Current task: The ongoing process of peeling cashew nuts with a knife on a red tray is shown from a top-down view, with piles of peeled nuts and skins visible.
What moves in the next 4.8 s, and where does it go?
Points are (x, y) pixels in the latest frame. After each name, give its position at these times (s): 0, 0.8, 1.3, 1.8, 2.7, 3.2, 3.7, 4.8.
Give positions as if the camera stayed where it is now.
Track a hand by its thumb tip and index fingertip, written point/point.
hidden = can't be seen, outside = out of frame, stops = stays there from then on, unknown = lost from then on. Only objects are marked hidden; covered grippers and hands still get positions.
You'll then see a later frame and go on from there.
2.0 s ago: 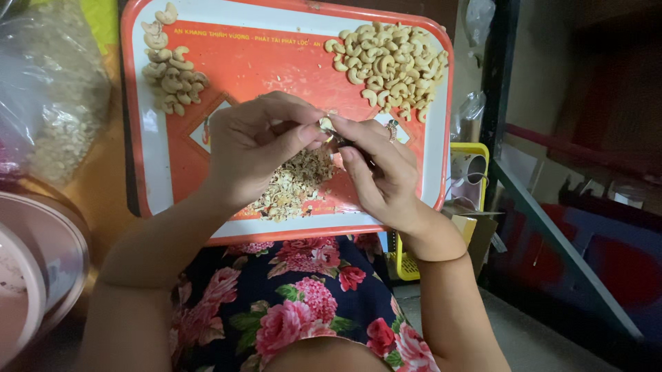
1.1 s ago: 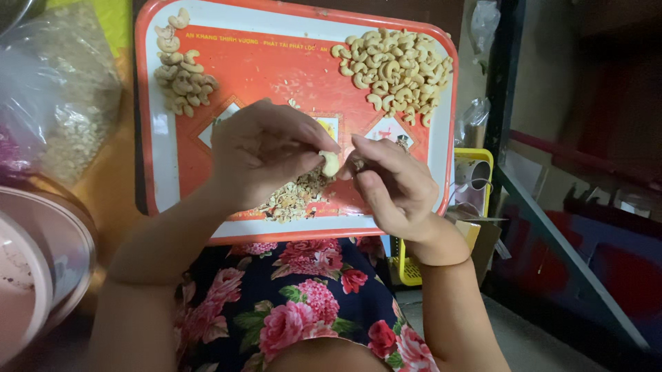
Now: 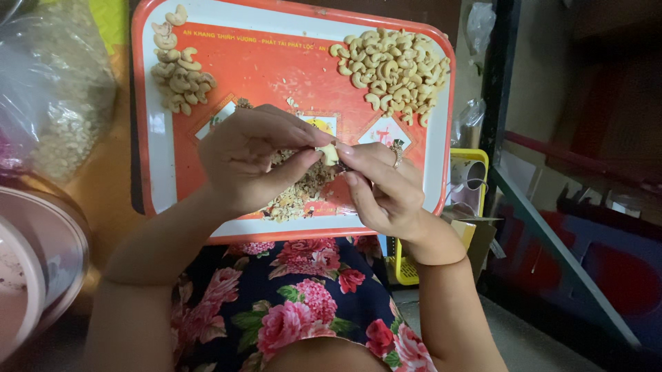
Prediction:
small peeling knife: (342, 167) (343, 160) (344, 158) (353, 161) (438, 81) (470, 52) (502, 116) hidden
pale cashew nut: (329, 154) (327, 147) (331, 148) (314, 126) (340, 113) hidden hidden hidden
left hand: (315, 156)/(302, 131) (314, 152)/(312, 128) (313, 152)/(310, 118) (301, 124)/(312, 109) (335, 125)/(331, 104) (268, 82)/(261, 35) outside/(228, 20) (321, 78)/(335, 75)
right hand: (349, 170)/(338, 150) (347, 160)/(336, 142) (352, 159)/(333, 142) (355, 169)/(337, 153) (338, 112)/(343, 102) (454, 42)/(454, 46) (497, 103)/(493, 124) (516, 130)/(513, 119)

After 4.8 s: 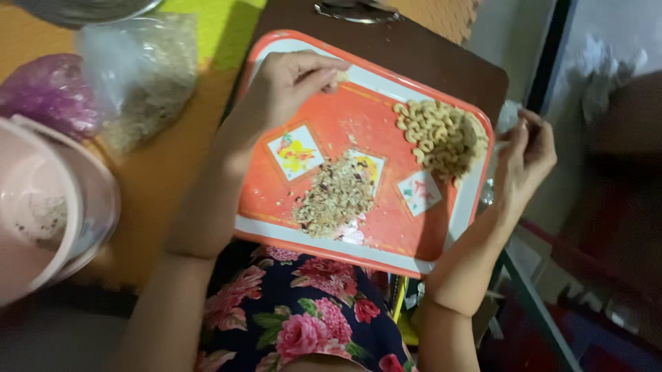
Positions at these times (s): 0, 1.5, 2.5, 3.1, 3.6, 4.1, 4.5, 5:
small peeling knife: hidden (355, 177) (358, 182) (354, 181) (341, 176) (328, 171) (326, 169) (331, 168)
pale cashew nut: (341, 76) (310, 163) (317, 168) (313, 169) (318, 166) (315, 160) stops
left hand: (332, 76)/(346, 73) (312, 182)/(314, 145) (315, 183)/(314, 154) (309, 181)/(320, 148) (311, 174)/(322, 141) (306, 167)/(319, 138) stops
right hand: (521, 126)/(519, 115) (349, 178)/(316, 169) (357, 179)/(323, 172) (352, 178)/(321, 170) (351, 170)/(324, 159) (342, 176)/(327, 157) (342, 175)/(324, 165) (344, 168)/(320, 159)

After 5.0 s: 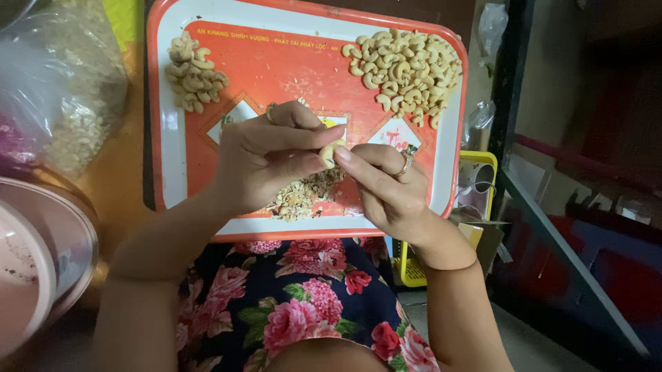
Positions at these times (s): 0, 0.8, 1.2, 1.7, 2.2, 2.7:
left hand: (323, 162)/(336, 131) (323, 155)/(334, 128) (320, 153)/(334, 129) (318, 145)/(331, 127) (319, 151)/(329, 130) (317, 146)/(326, 125)
right hand: (359, 162)/(335, 152) (365, 165)/(357, 145) (357, 171)/(352, 148) (357, 170)/(350, 140) (357, 162)/(352, 141) (356, 168)/(347, 136)

